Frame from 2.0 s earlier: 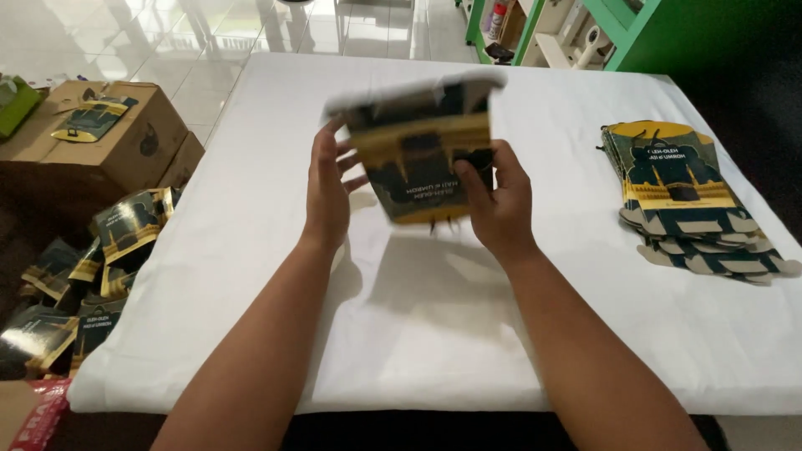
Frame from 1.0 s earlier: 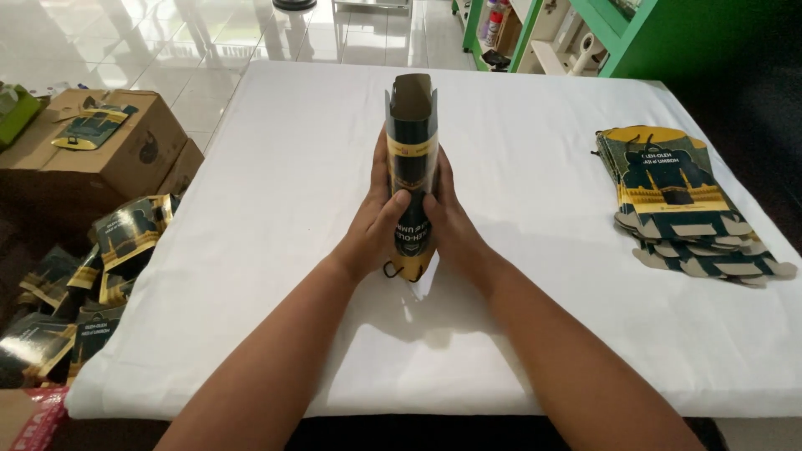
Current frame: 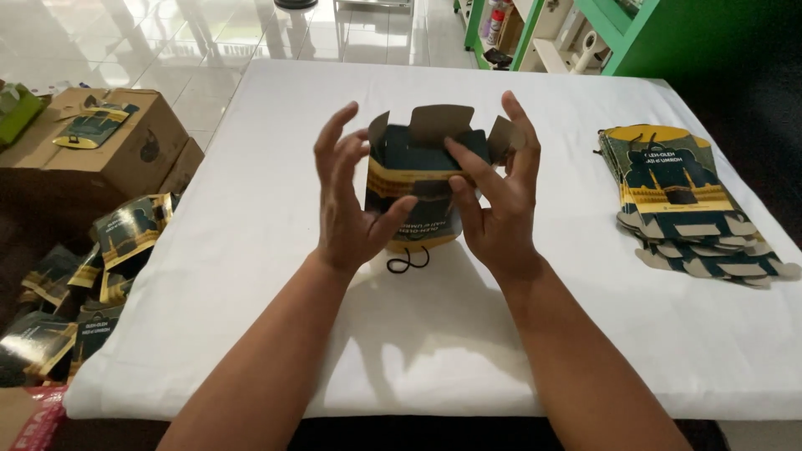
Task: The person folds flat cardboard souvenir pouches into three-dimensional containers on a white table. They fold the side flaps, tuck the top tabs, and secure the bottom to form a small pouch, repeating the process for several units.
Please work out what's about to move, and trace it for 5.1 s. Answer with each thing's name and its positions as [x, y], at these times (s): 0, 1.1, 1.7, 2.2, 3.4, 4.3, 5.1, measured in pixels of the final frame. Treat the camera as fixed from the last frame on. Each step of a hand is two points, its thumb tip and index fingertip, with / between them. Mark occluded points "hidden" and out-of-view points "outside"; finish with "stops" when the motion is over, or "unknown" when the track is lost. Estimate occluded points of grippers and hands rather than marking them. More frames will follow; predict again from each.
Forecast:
green and gold cardboard pouch: [426, 185] [420, 184] [422, 182] [422, 186] [427, 165] [425, 171] [419, 175]
left hand: [413, 196]/[357, 130] [375, 161]/[389, 142] [420, 197]/[424, 171] [409, 201]/[419, 180] [398, 178]/[380, 132] [449, 225]/[458, 189] [430, 213]/[422, 189]
right hand: [457, 177]/[445, 140] [471, 191]/[444, 160] [434, 195]/[450, 158] [445, 190]/[442, 178] [462, 170]/[472, 141] [443, 197]/[441, 192] [441, 199]/[432, 183]

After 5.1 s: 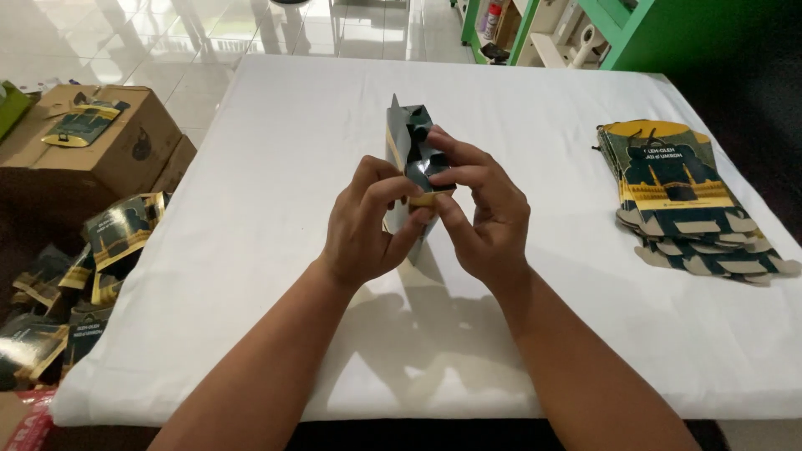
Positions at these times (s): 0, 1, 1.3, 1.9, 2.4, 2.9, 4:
green and gold cardboard pouch: [416, 173] [441, 170] [438, 175] [439, 176] [410, 176] [409, 178] [410, 156]
left hand: [427, 211]/[418, 187] [407, 190]/[411, 167] [428, 200]/[419, 174] [429, 203]/[426, 179] [405, 183]/[417, 164] [417, 205]/[418, 191] [391, 186]/[386, 155]
right hand: [438, 197]/[429, 181] [434, 185]/[444, 175] [437, 179]/[443, 180] [439, 189]/[446, 196] [431, 194]/[421, 171] [429, 191]/[421, 176] [443, 180]/[444, 149]

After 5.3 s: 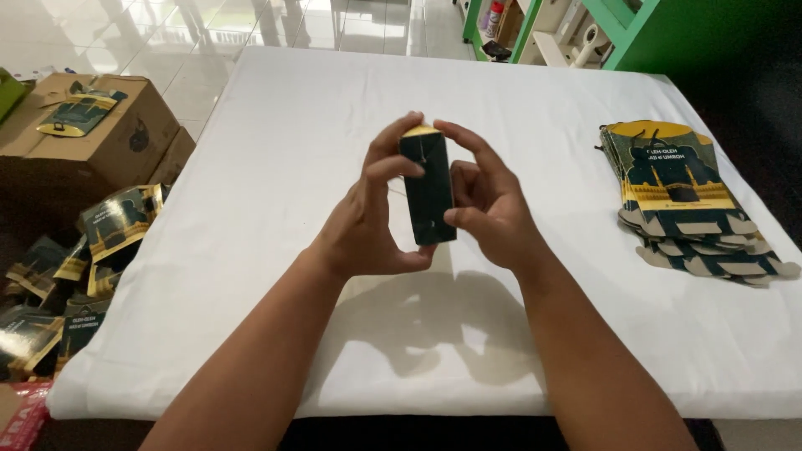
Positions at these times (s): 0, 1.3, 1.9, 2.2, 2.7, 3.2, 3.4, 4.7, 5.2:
green and gold cardboard pouch: [427, 184] [435, 170] [434, 172] [435, 174] [442, 178] [425, 156] [424, 160] [415, 91] [436, 152]
left hand: [437, 236]/[415, 173] [427, 226]/[421, 192] [429, 224]/[420, 188] [432, 227]/[427, 194] [435, 229]/[427, 193] [434, 206]/[407, 139] [407, 181]/[388, 115] [381, 153]/[351, 121] [415, 184]/[387, 127]
right hand: [447, 213]/[439, 128] [438, 183]/[467, 151] [462, 175]/[463, 148] [465, 170]/[471, 147] [471, 169]/[476, 145] [424, 197]/[466, 126] [443, 186]/[468, 127] [439, 179]/[419, 185] [469, 155]/[482, 133]

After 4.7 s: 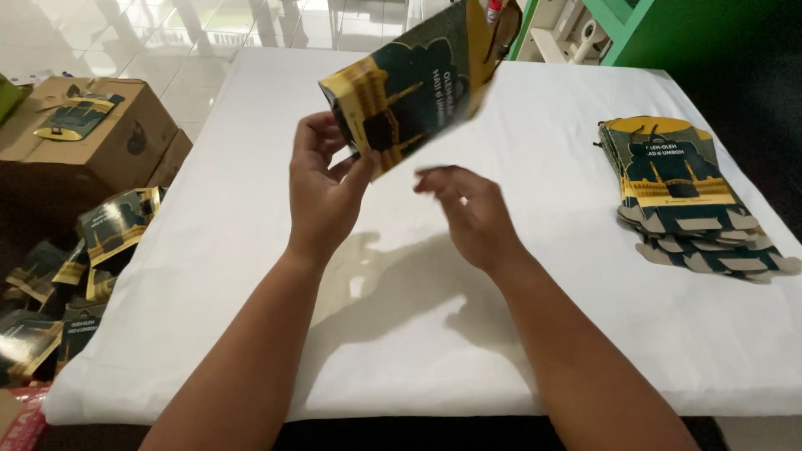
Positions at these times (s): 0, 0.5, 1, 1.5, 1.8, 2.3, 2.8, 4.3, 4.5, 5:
green and gold cardboard pouch: [411, 90] [433, 152] [422, 167] [425, 168] [427, 167] [432, 171] [436, 180] [418, 179] [420, 183] [418, 198]
left hand: [377, 153]/[346, 122] [412, 184]/[384, 127] [432, 219]/[390, 117] [431, 215]/[401, 119] [428, 219]/[397, 120] [433, 225]/[401, 123] [450, 237]/[405, 131] [403, 175]/[368, 134] [398, 163]/[359, 134] [427, 217]/[421, 175]
right hand: [436, 179]/[416, 185] [466, 155]/[479, 132] [451, 187]/[505, 96] [455, 192]/[449, 191] [524, 146]/[519, 153] [573, 142]/[566, 138] [479, 166]/[477, 136] [451, 171]/[465, 134] [442, 183]/[478, 126] [429, 198]/[439, 148]

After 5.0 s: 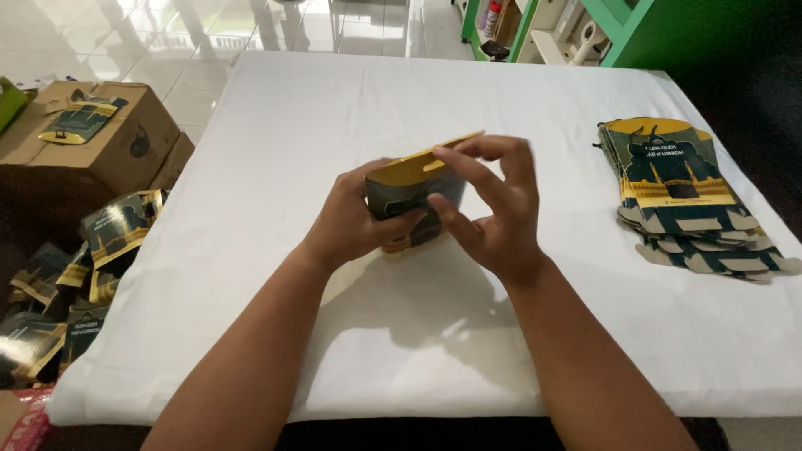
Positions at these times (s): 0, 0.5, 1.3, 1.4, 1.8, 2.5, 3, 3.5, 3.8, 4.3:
green and gold cardboard pouch: [416, 198] [421, 202] [420, 181] [419, 187] [421, 190] [418, 191] [414, 191] [414, 190] stops
left hand: [425, 217]/[420, 174] [427, 212]/[417, 166] [404, 167]/[413, 158] [409, 176]/[415, 168] [408, 174]/[412, 171] [425, 208]/[425, 181] [423, 209]/[423, 184] [423, 212]/[417, 183] [416, 207]/[416, 178] [403, 184]/[374, 134]
right hand: [427, 197]/[437, 148] [453, 172]/[434, 157] [439, 170]/[432, 159] [424, 181]/[426, 167] [437, 168]/[431, 169] [433, 184]/[431, 169] [437, 175]/[437, 179] [450, 170]/[449, 175] [449, 179]/[441, 176] [475, 188]/[487, 135]

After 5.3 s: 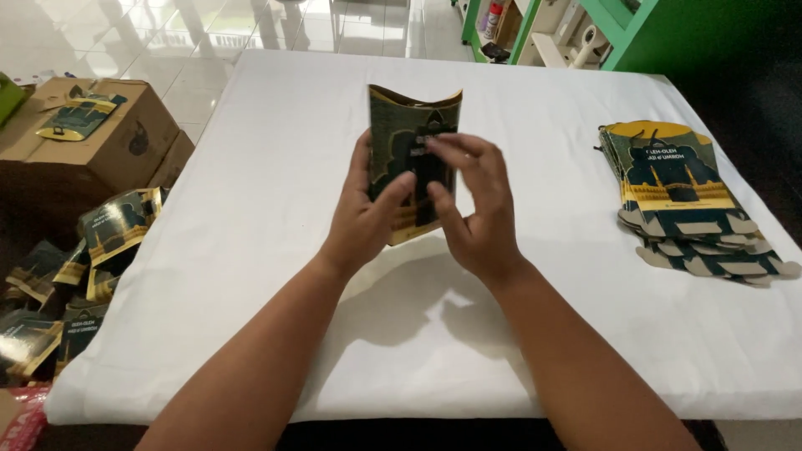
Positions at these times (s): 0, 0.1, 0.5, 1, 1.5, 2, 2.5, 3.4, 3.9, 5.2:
green and gold cardboard pouch: [412, 163] [411, 162] [424, 162] [58, 181] [49, 308] stops
green and gold cardboard pouch: [674, 177] [674, 177] [674, 177] [674, 177] [674, 177] [674, 177] [675, 169] [403, 182] [417, 124] [414, 156]
left hand: [406, 177]/[388, 124] [399, 171]/[391, 125] [436, 220]/[396, 154] [107, 220]/[75, 210] outside [325, 184]/[312, 161] [388, 185]/[381, 170] [385, 166]/[395, 161] [293, 120]/[347, 128] [424, 197]/[385, 116]
right hand: [432, 184]/[435, 138] [437, 177]/[457, 124] [443, 163]/[435, 161] [437, 172]/[429, 175] [434, 189]/[416, 209] [483, 176]/[485, 175] [631, 183]/[648, 167] [463, 163]/[448, 184] [461, 158]/[459, 172] [413, 190]/[432, 122]

